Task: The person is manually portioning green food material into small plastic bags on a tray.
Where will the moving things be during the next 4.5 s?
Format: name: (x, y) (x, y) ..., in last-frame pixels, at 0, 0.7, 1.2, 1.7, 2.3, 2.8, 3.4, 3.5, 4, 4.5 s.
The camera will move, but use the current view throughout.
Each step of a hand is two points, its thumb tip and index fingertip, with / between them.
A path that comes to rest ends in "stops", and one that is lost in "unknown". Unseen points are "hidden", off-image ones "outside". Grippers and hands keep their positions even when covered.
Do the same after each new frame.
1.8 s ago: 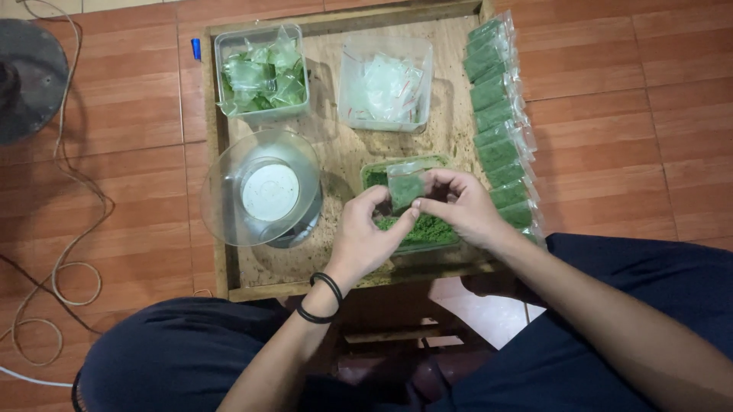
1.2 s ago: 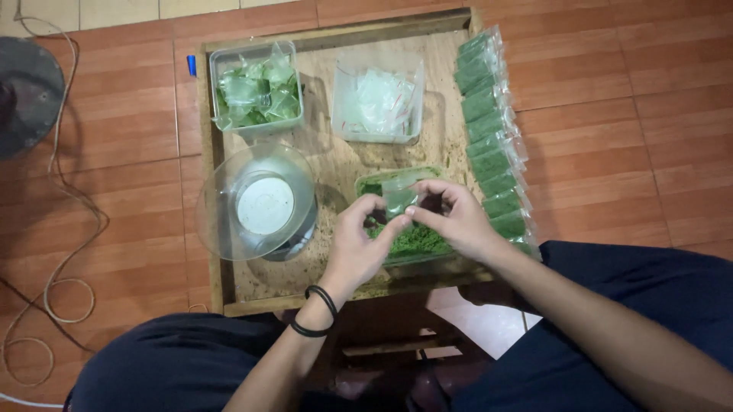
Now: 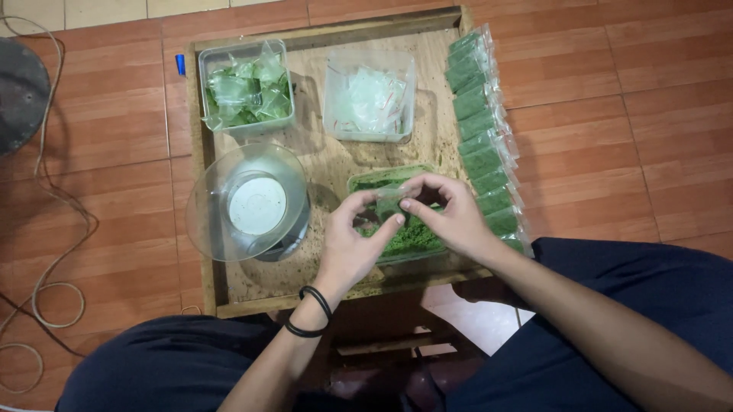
small plastic bag filled with green powder: (392, 203) (391, 215) (427, 183) (467, 107) (467, 103) stops
left hand: (401, 218)/(384, 199) (389, 211)/(392, 208) (370, 204)/(371, 207) (406, 261)/(414, 254) (419, 278)/(414, 289) (412, 266)/(405, 272) (410, 259)/(408, 261) (403, 256)/(406, 259) (400, 260)/(403, 262) (402, 262)/(403, 260)
right hand: (403, 204)/(400, 190) (398, 207)/(394, 204) (433, 169)/(429, 162) (490, 93)/(492, 92) (406, 96)/(415, 95) (402, 97)/(403, 83) (420, 49)/(420, 53) (417, 54)/(419, 58) (406, 67)/(413, 64) (394, 97)/(398, 77)

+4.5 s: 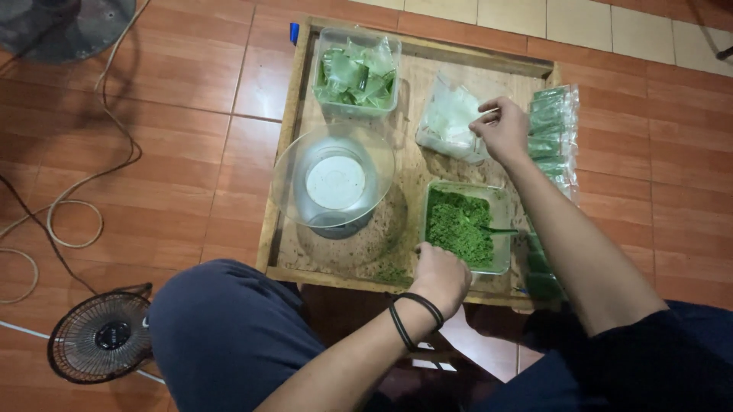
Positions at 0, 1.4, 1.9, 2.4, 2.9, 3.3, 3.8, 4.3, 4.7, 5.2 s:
small clear zip bag: hidden hidden (460, 120) (493, 144) (496, 227) (485, 241) (494, 238) (495, 242) (485, 235) (484, 241)
plastic tub of green powder: (466, 228) (470, 226) (467, 226) (471, 226) (490, 240) stops
left hand: (455, 270)/(449, 271) (457, 271)/(449, 270) (458, 271)/(448, 269) (457, 262)/(455, 245) (482, 245)/(480, 251) (471, 250)/(467, 246) (500, 255)/(509, 238) (493, 249)/(483, 243) (485, 237)/(478, 235) (502, 244)/(492, 228)
right hand: (474, 126)/(483, 110) (465, 115)/(468, 112) (469, 114)/(471, 117) (511, 143)/(516, 131) (491, 248)/(505, 199) (496, 240)/(475, 245) (479, 242)/(488, 229) (469, 252)/(478, 220) (480, 230)/(469, 225) (482, 228)/(471, 224)

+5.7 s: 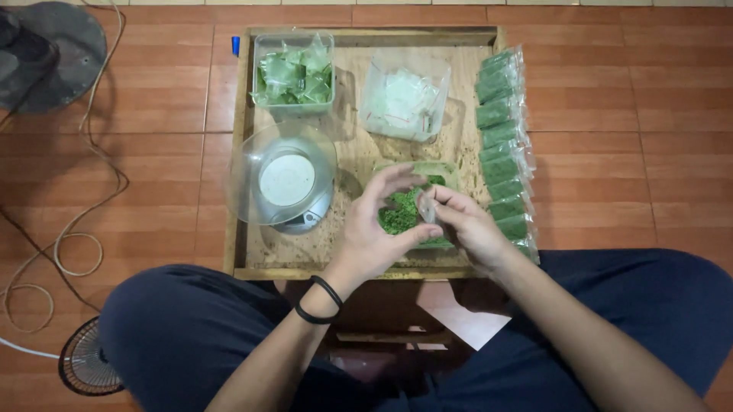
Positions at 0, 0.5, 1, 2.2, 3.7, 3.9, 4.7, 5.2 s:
small clear zip bag: (427, 207) (409, 206) (415, 204) (414, 187) (407, 203) (407, 207) (392, 197) (392, 193)
left hand: (443, 231)/(413, 165) (420, 214)/(410, 167) (413, 209)/(414, 165) (406, 205)/(394, 170) (413, 222)/(403, 193) (412, 222)/(404, 193) (396, 210)/(387, 183) (396, 204)/(385, 177)
right hand: (432, 201)/(420, 203) (428, 192)/(425, 185) (423, 209)/(424, 195) (440, 186)/(439, 184) unknown

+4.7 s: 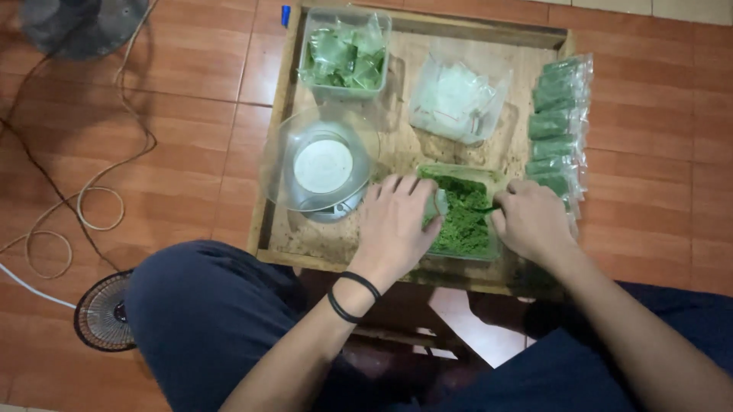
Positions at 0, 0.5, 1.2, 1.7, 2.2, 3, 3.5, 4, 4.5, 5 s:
small clear zip bag: (435, 204) (435, 200) (435, 199) (430, 202) (431, 205) (432, 209) (431, 208) (431, 208) (427, 227) (428, 213)
small green plastic spoon: (487, 211) (481, 202) (450, 195) (461, 196) (460, 199) (462, 210) (470, 196) (456, 201) (463, 203) (471, 195)
left hand: (438, 218)/(431, 189) (438, 211)/(430, 182) (437, 213)/(427, 184) (434, 220)/(425, 189) (435, 221)/(426, 191) (433, 223)/(426, 192) (432, 223)/(424, 194) (433, 224)/(423, 195) (433, 240)/(419, 215) (434, 226)/(425, 201)
right hand: (498, 211)/(502, 205) (490, 204)/(493, 201) (463, 203)/(459, 206) (473, 202)/(471, 200) (469, 205)/(468, 207) (471, 212)/(478, 213) (476, 195)/(487, 202) (463, 205)/(469, 211) (469, 204)/(474, 210) (480, 201)/(481, 204)

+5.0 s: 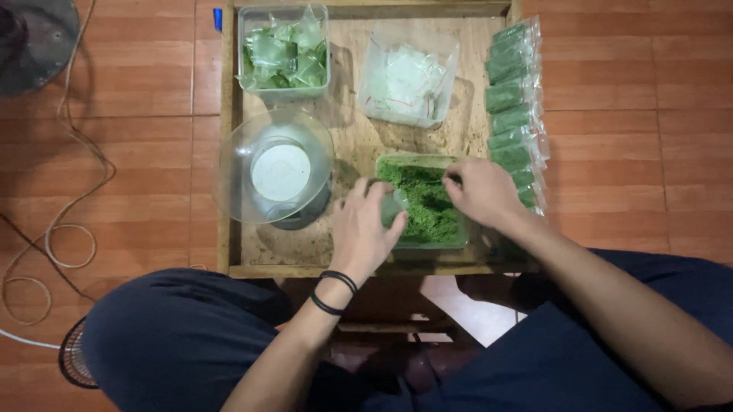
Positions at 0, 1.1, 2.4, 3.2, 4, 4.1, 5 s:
small clear zip bag: (394, 206) (416, 210) (394, 194) (388, 186) (394, 189) stops
small green plastic spoon: (439, 181) (435, 185) (436, 179) (427, 170) (418, 178) (422, 172) (424, 175)
left hand: (401, 219)/(390, 194) (430, 219)/(415, 193) (416, 198)/(393, 183) (407, 189)/(386, 178) stops
right hand: (449, 185)/(452, 188) (449, 184)/(448, 184) (445, 186)/(447, 183) (443, 170)/(444, 167) (437, 177)/(434, 185) (438, 172)/(436, 176) (445, 180)/(443, 184)

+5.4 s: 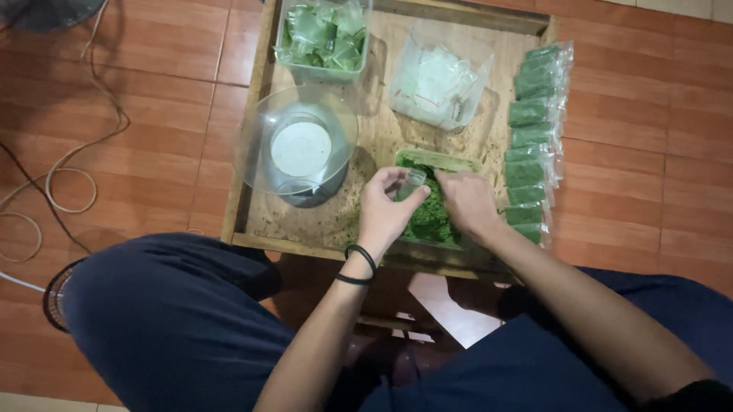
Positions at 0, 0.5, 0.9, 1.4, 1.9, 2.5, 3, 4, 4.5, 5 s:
small clear zip bag: (411, 183) (411, 180) (412, 182) (410, 177) (408, 184) (415, 182) (417, 181) (427, 195) (419, 190) (418, 185)
small green plastic spoon: (433, 174) (437, 185) (444, 188) (455, 181) (447, 185) (451, 176) (450, 175) (455, 178) (456, 201) (451, 186)
left hand: (430, 189)/(412, 175) (428, 187)/(410, 173) (429, 188)/(410, 173) (427, 188)/(408, 174) (426, 188)/(406, 173) (432, 188)/(414, 170) (436, 189)/(417, 167) (445, 204)/(431, 178) (436, 195)/(418, 171) (436, 193)/(420, 168)
right hand: (451, 183)/(443, 182) (453, 191)/(447, 190) (454, 191)/(456, 190) (467, 186)/(463, 183) (457, 187)/(454, 182) (462, 180)/(457, 177) (458, 180)/(456, 177) (459, 169)/(461, 165) (469, 193)/(471, 192) (463, 188)/(460, 184)

